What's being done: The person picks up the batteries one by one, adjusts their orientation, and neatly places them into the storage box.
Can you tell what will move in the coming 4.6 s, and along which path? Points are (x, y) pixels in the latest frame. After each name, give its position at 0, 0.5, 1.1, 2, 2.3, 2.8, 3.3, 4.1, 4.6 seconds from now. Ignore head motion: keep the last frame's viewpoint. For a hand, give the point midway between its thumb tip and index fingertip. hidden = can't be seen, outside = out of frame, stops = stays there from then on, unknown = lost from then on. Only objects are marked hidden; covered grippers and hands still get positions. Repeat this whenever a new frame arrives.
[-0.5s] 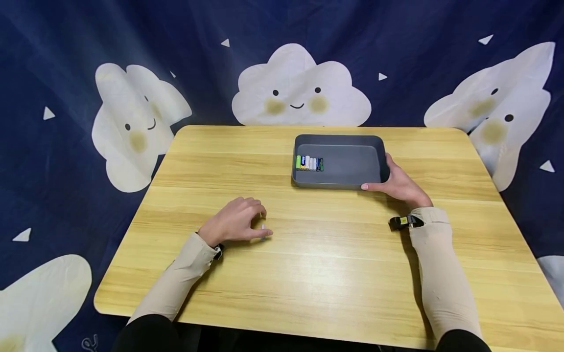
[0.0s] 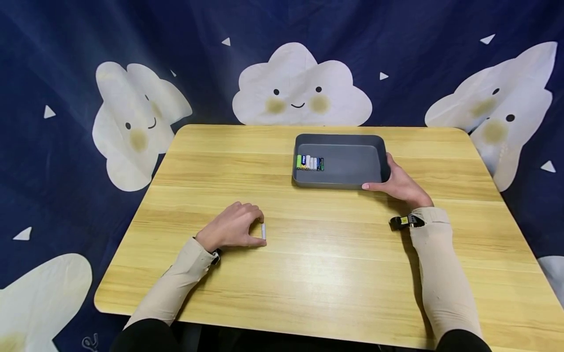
small white battery: (264, 232) (266, 227) (277, 202) (300, 171) (309, 164) (319, 159) (323, 160) (325, 163) (325, 164)
left hand: (262, 234) (264, 230) (276, 204) (299, 172) (308, 164) (317, 158) (323, 160) (325, 165) (325, 165)

